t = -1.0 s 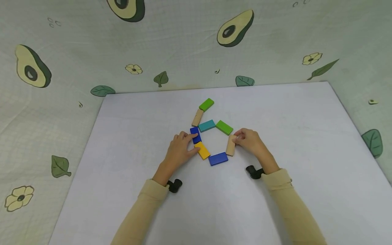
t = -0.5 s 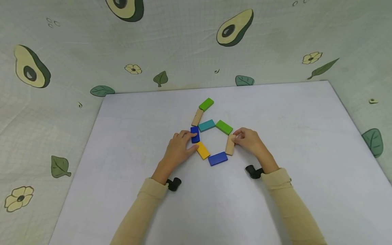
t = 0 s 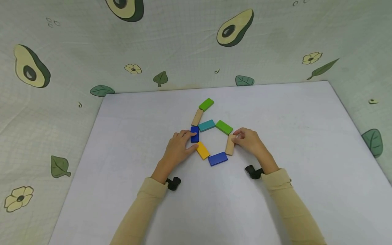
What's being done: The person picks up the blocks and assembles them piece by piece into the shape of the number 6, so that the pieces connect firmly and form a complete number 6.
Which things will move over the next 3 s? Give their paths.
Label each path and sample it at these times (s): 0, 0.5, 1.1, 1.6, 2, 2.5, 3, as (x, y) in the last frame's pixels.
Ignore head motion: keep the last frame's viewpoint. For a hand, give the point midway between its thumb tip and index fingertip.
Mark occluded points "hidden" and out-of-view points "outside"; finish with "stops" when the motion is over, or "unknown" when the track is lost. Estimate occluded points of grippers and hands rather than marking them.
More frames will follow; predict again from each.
left hand: (197, 141) (198, 142) (200, 151) (198, 152) (197, 152) (193, 139) unknown
right hand: (236, 138) (237, 140) (221, 160) stops

